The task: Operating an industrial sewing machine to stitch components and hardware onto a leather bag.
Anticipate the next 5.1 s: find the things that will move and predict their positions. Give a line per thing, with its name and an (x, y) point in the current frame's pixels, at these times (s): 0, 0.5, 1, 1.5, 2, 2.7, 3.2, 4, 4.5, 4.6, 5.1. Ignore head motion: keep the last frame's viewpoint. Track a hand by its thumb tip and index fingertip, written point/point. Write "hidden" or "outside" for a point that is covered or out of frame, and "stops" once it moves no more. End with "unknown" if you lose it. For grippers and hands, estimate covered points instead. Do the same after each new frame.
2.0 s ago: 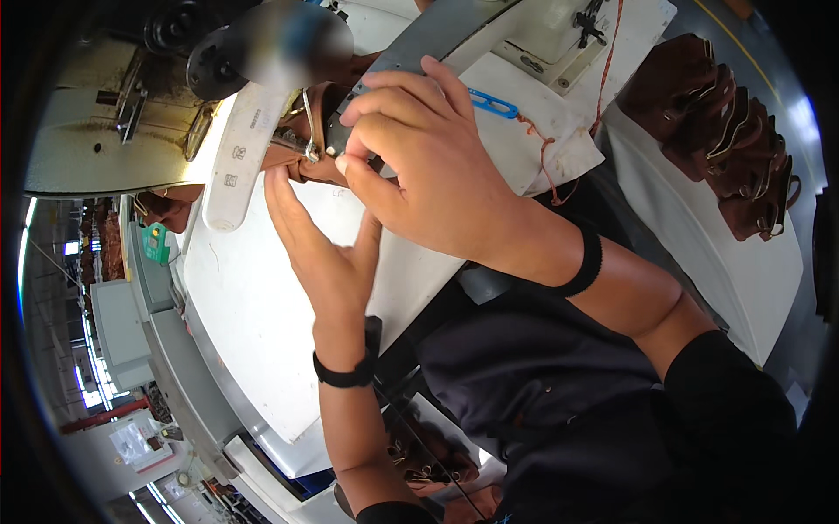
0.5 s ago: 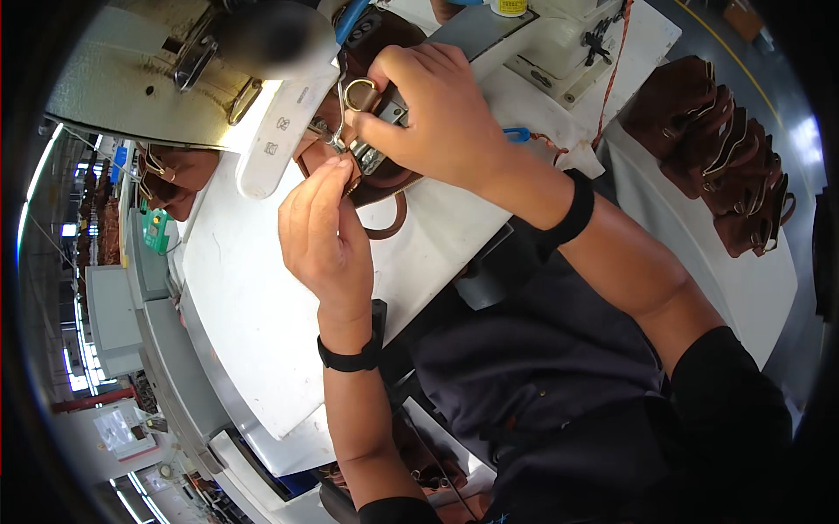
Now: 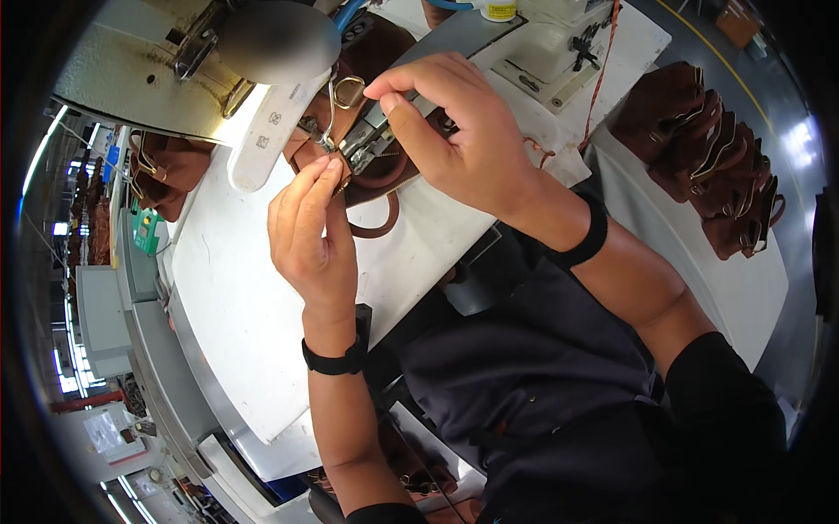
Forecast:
blue thread snips: (497, 139) (497, 139) (497, 139) (507, 157) (358, 124) (349, 119) (358, 128) (379, 122) (375, 131) (376, 133) (351, 138)
left hand: (334, 186)/(336, 162) (343, 183)/(343, 162) (319, 194)/(325, 164) (325, 190)/(326, 162) (334, 203)/(331, 171) stops
right hand: (387, 102)/(382, 92) (357, 98)/(396, 129) (528, 172)/(527, 164) (525, 167)/(496, 148) (379, 170)/(383, 157) (382, 159)/(399, 161) (376, 161)/(368, 151) (375, 155)/(364, 143) (376, 156)/(369, 150) (378, 156)/(374, 151) (379, 151)/(387, 153)

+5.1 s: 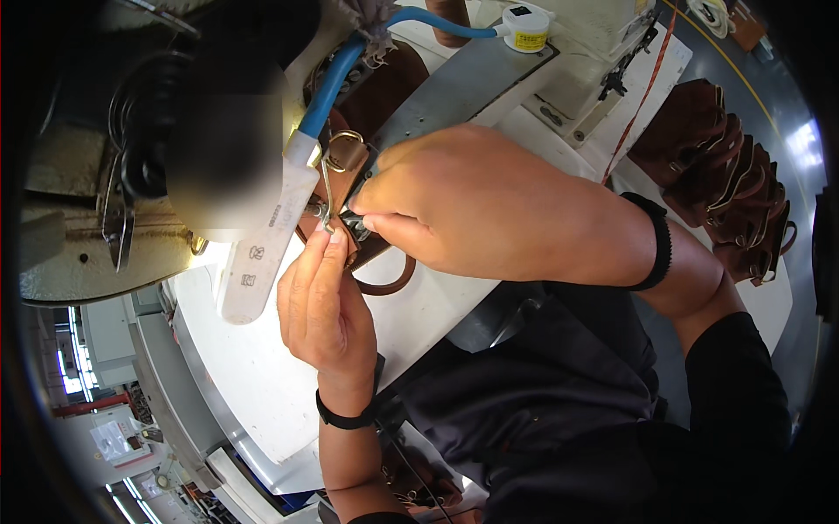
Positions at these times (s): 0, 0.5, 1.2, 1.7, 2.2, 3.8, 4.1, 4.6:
brown leather handbag with gold zipper: (347, 168) (333, 171) (359, 183) (384, 208) (358, 210) (348, 187) (359, 180) (371, 189)
blue thread snips: (357, 216) (427, 216) (496, 217) (506, 176) (531, 172) stops
left hand: (333, 260)/(336, 233) (324, 259)/(334, 230) (324, 251)/(337, 225) (338, 247)/(342, 226) (339, 252)/(342, 229) (345, 249)/(339, 235) (338, 245)/(335, 228) (333, 239)/(334, 225)
right hand: (389, 214)/(397, 212) (376, 218)/(408, 205) (494, 223)/(487, 208) (516, 175)/(509, 163) (352, 184)/(389, 192) (357, 229)/(353, 249) (355, 225)/(346, 244) (394, 240)/(380, 253)

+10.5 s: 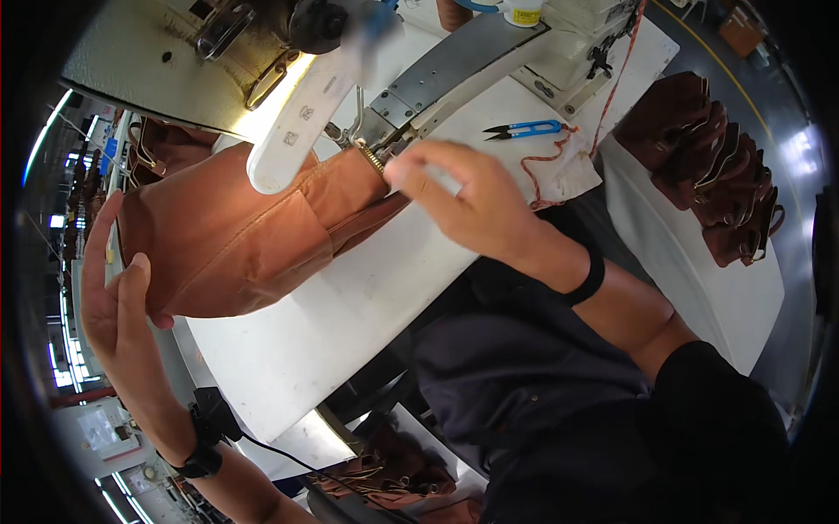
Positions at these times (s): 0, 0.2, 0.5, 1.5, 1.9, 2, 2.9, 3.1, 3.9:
brown leather handbag with gold zipper: (249, 236) (269, 246) (375, 299) (389, 301) (391, 295) (397, 295) (395, 291) (391, 288) (385, 281)
left hand: (132, 254)/(108, 205) (124, 234)/(124, 190) (188, 239)/(194, 225) (331, 163)/(340, 166) (325, 168)/(341, 165) (320, 168)/(337, 164) (333, 163)/(336, 151) (330, 160)/(332, 143) (313, 137)/(329, 125)
right hand: (388, 169)/(385, 169) (380, 213)/(388, 226) (431, 151)/(393, 222) (351, 129)/(413, 164) (412, 179)/(380, 185) (410, 186)/(379, 192) (375, 192)/(370, 209) (376, 186)/(370, 204) (384, 176)/(375, 176)

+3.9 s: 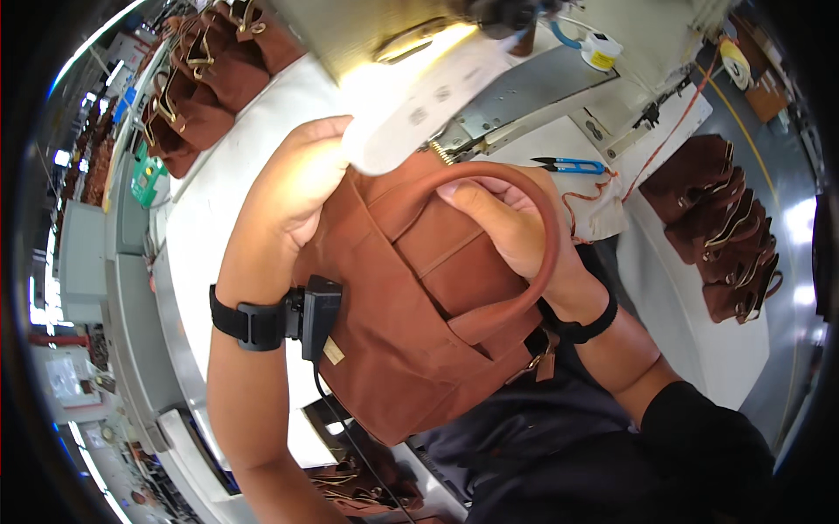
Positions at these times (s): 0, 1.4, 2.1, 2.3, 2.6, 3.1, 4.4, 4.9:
brown leather handbag with gold zipper: (419, 295) (441, 315) (475, 323) (483, 309) (485, 304) (463, 329) (460, 318) (440, 271)
left hand: (370, 128)/(387, 120) (403, 267)/(400, 227) (499, 330)/(517, 289) (490, 359)/(490, 332) (506, 339)/(509, 327) (491, 344)/(510, 349) (400, 306)/(384, 257) (506, 306)/(470, 237)
right hand: (446, 186)/(432, 184) (525, 276)/(504, 294) (520, 309)/(518, 336) (516, 310)/(505, 333) (529, 316)/(516, 346) (540, 324)/(532, 347) (525, 316)/(535, 346) (513, 319)/(522, 349)

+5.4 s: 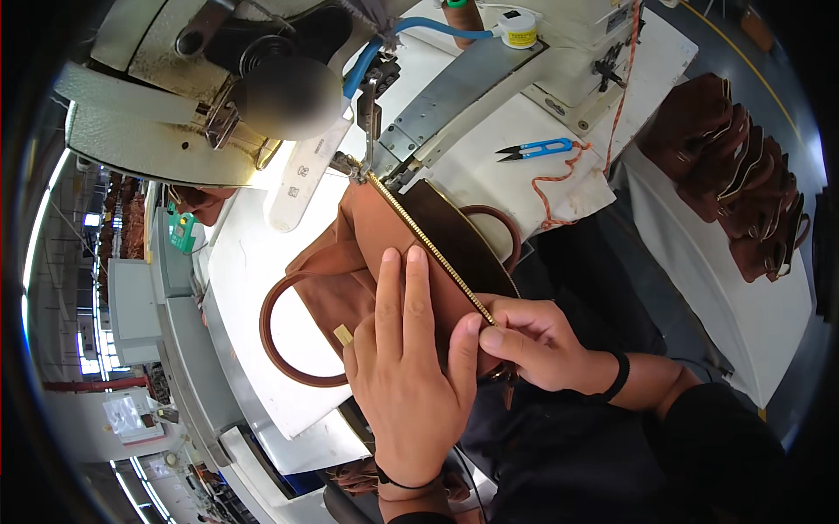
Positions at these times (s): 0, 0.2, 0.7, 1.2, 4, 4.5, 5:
brown leather handbag with gold zipper: (387, 269) (385, 270) (375, 272) (369, 260) hidden (343, 259) (358, 254)
left hand: (464, 314)/(414, 255) (472, 317)/(419, 259) (471, 309)/(417, 252) (455, 289)/(397, 229) (442, 210)/(401, 190) (432, 257)/(422, 246) (406, 257)/(407, 253)
right hand: (485, 337)/(496, 357) (489, 343)/(504, 359) (487, 335)/(504, 353) (467, 314)/(483, 334) (473, 130)/(459, 142) (437, 198)/(424, 206) (421, 211)/(436, 244)

